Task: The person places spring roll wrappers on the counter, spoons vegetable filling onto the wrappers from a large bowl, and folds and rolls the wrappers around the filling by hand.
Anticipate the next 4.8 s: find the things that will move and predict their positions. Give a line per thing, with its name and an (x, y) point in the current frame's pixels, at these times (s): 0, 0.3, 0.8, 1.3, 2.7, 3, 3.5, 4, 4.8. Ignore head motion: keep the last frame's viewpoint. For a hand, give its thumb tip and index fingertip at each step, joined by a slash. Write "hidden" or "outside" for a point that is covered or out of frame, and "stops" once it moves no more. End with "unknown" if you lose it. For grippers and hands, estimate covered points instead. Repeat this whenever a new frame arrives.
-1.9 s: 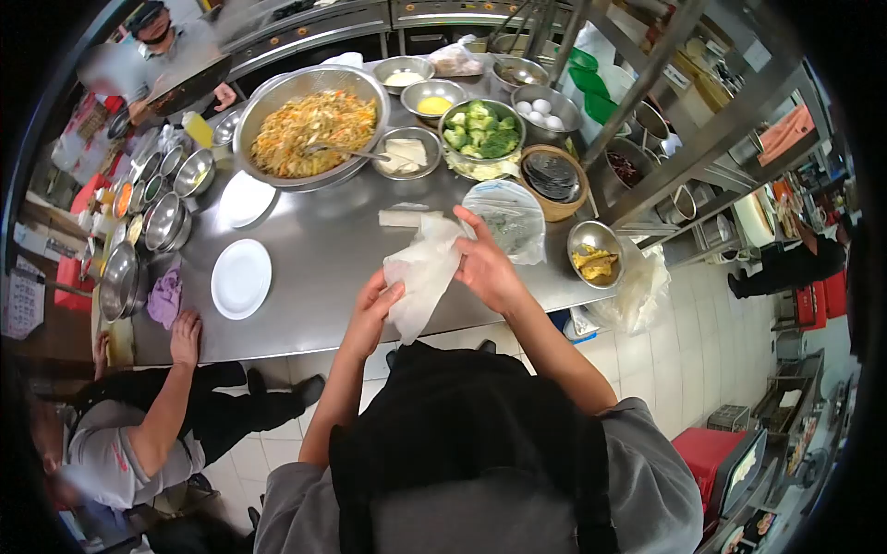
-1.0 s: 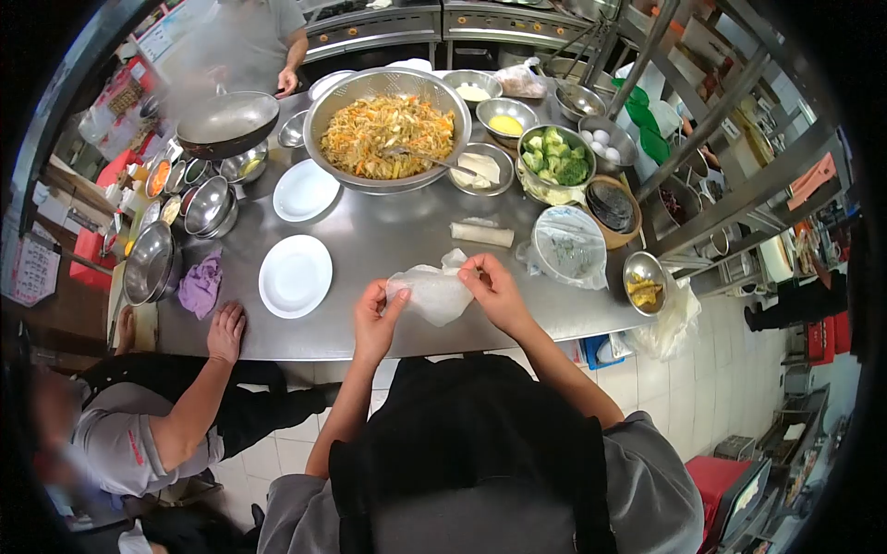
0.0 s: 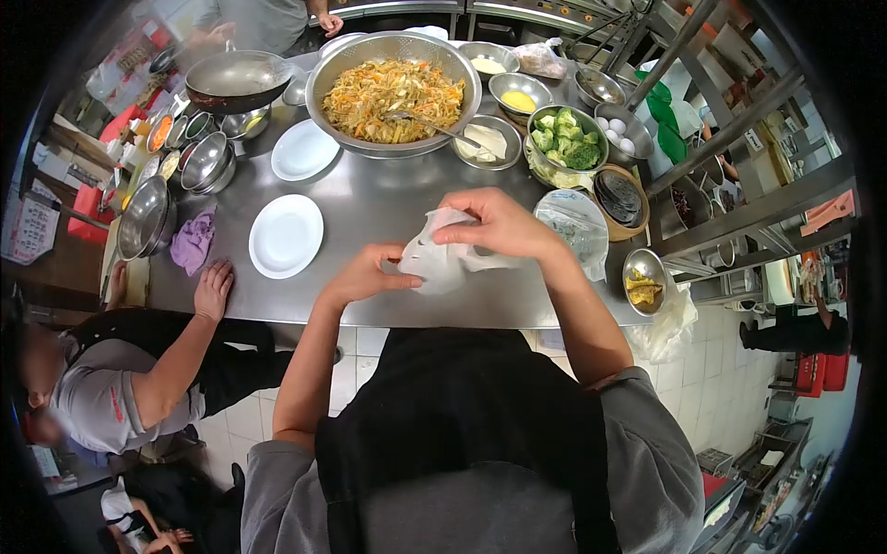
thin white spring roll wrapper: (441, 253) (441, 235) (428, 272) (425, 265) (424, 257) stops
metal serving spoon: (432, 126) (432, 126) (432, 126) (432, 126) (432, 126) (429, 123) (434, 80) (421, 89) (417, 109)
left hand: (418, 286)/(422, 258) (387, 234)/(388, 224) (372, 307)/(382, 291) (399, 323)/(398, 307) (434, 317)/(424, 272) (420, 300)/(404, 258) (363, 290)/(357, 276) (367, 287)/(363, 275) (379, 285)/(364, 272)
right hand: (438, 241)/(438, 232) (463, 205)/(464, 196) (452, 322)/(437, 315) (446, 304)/(442, 297) (444, 304)/(435, 275) (453, 146)/(453, 126) (458, 97)/(454, 87) (431, 105)/(431, 108) (430, 104)/(440, 111)

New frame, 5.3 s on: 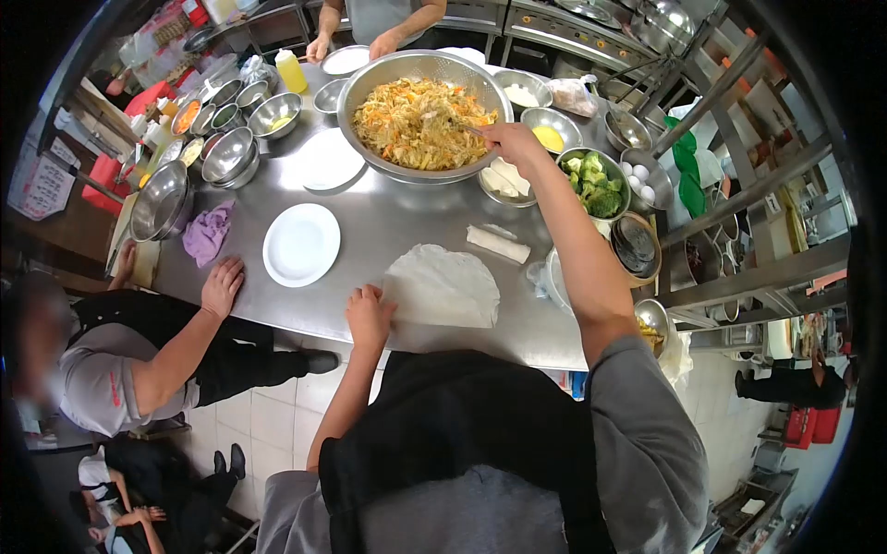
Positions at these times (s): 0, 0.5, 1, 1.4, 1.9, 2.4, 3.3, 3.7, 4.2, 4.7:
metal serving spoon: (460, 123) (463, 138) (475, 227) (461, 277) (464, 282) (477, 293) (479, 130) (450, 135) (472, 131) (470, 205)
portion of shredded vegetable filling: hidden hidden (446, 227) (443, 287) (438, 292) stops
left hand: (391, 306)/(377, 293) (391, 304)/(383, 286) (390, 311)/(389, 295) (397, 312)/(390, 288) (425, 317)/(421, 289) (431, 315)/(432, 281) (424, 309)/(422, 280) (419, 310)/(414, 300) (419, 308)/(411, 287) (418, 311)/(406, 279)
right hand: (484, 128)/(481, 137) (481, 140)/(471, 139) (512, 227)/(496, 223) (494, 276)/(479, 273) (501, 296)/(482, 284) (509, 313)/(496, 299) (502, 137)/(501, 135) (460, 138)/(464, 141) (482, 132)/(484, 140) (504, 214)/(493, 213)

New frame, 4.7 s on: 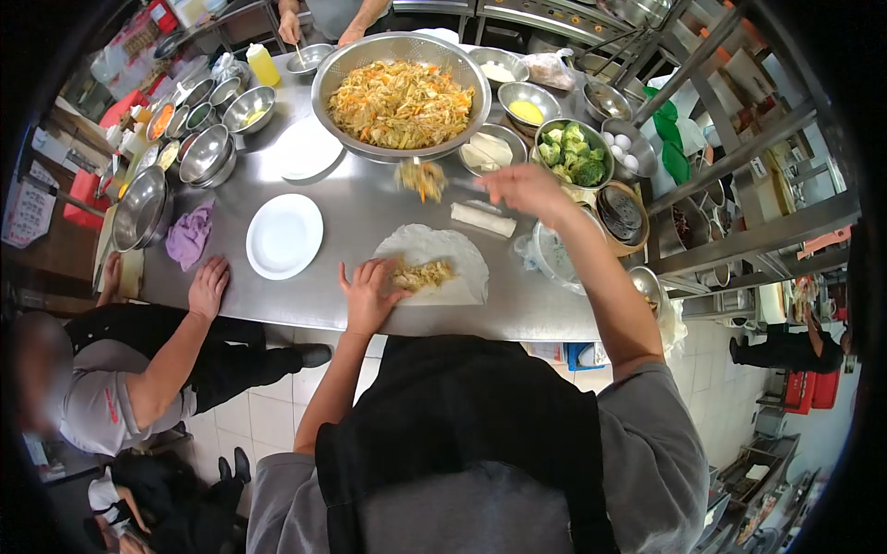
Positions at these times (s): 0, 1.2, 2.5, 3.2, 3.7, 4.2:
metal serving spoon: (452, 180) (464, 235) (446, 138) stops
left hand: (407, 292)/(393, 261) (412, 283)/(406, 272) (423, 288)/(426, 262) (428, 278)/(428, 263) (430, 288)/(431, 263) (405, 294)/(402, 259)
right hand: (487, 186)/(476, 186) (499, 248)/(488, 242) (439, 277)/(441, 266) (441, 272)/(445, 265) (438, 281)/(440, 263) (454, 291)/(454, 264)

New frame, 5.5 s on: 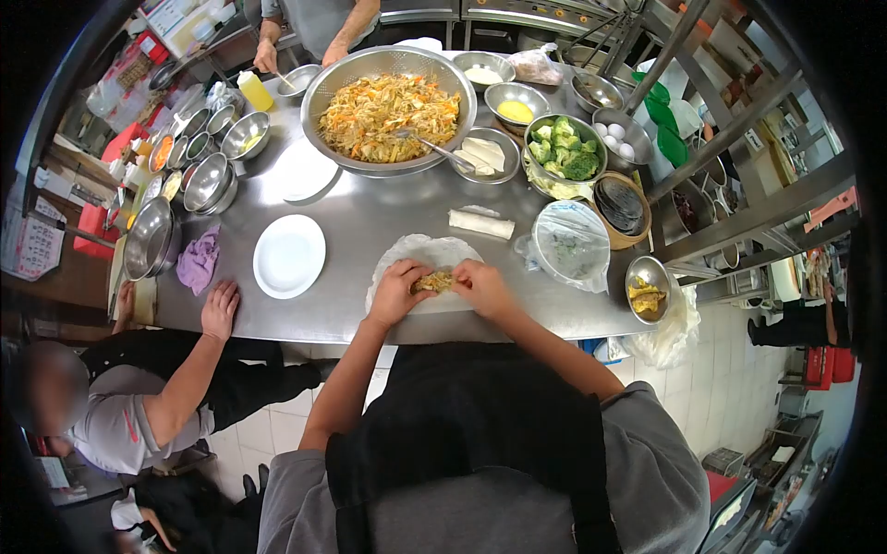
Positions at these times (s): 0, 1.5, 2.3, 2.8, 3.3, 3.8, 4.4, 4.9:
left hand: (434, 298)/(431, 270) (420, 299)/(421, 271) (401, 298)/(403, 272) (412, 299)/(410, 271) (434, 289)/(431, 277) (448, 294)/(447, 270) (451, 295)/(451, 271) (444, 298)/(443, 265)

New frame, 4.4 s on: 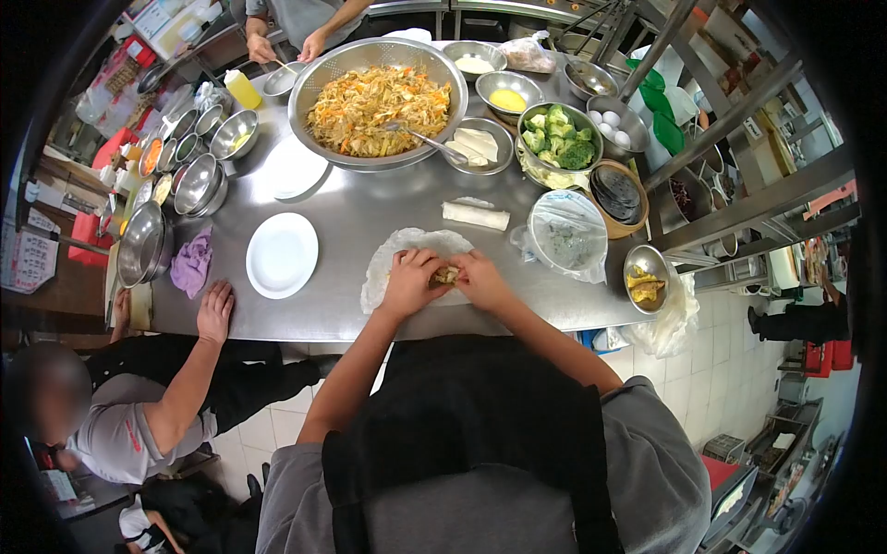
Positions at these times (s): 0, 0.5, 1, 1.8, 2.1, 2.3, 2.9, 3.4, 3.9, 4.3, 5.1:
left hand: (447, 289)/(446, 264) (439, 293)/(438, 259) (403, 295)/(403, 264) (427, 288)/(427, 265) (428, 289)/(426, 263) (420, 289)/(417, 264) (400, 290)/(398, 262) (387, 287)/(387, 268) (360, 283)/(352, 277) (374, 292)/(359, 287) (419, 291)/(418, 267)
right hand: (460, 276)/(450, 262) (461, 281)/(454, 260) (448, 290)/(441, 264) (439, 287)/(436, 264) (441, 288)/(436, 261) (442, 289)/(438, 262) (454, 287)/(445, 261) (459, 283)/(456, 267) (472, 267)/(476, 263) (478, 270)/(481, 264) (433, 285)/(428, 269)

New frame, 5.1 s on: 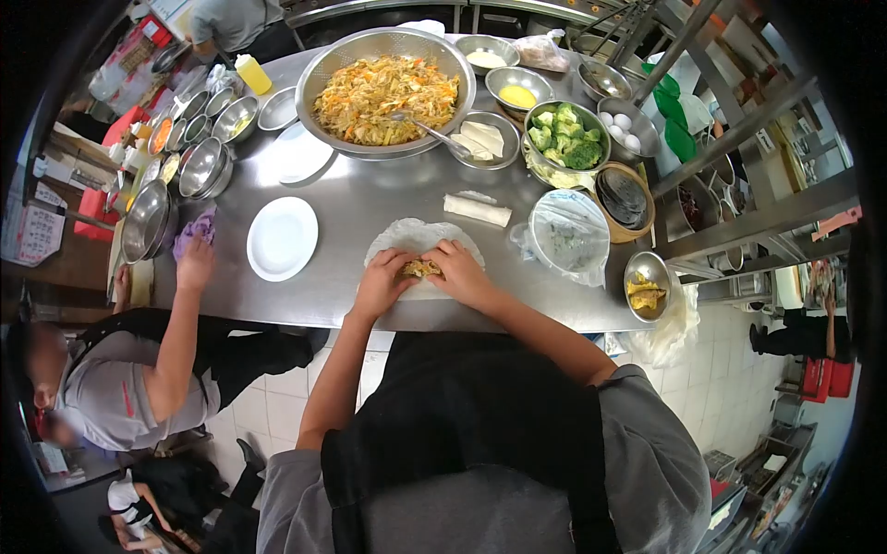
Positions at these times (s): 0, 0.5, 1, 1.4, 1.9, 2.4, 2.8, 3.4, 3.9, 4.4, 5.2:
left hand: (414, 282)/(415, 258) (412, 285)/(414, 260) (402, 288)/(393, 253) (361, 273)/(358, 269) (374, 280)/(362, 274) (396, 282)/(391, 273) (407, 288)/(406, 279) (406, 281)/(408, 260) (415, 277)/(411, 262) (422, 281)/(421, 264) (422, 280)/(426, 272)
right hand: (429, 277)/(425, 261) (430, 282)/(425, 261) (413, 286)/(407, 259) (387, 282)/(385, 268) (406, 276)/(404, 264) (408, 285)/(401, 269) (436, 279)/(429, 254) (481, 270)/(491, 263) (476, 267)/(483, 266) (462, 264)/(470, 254) (442, 272)/(443, 261)

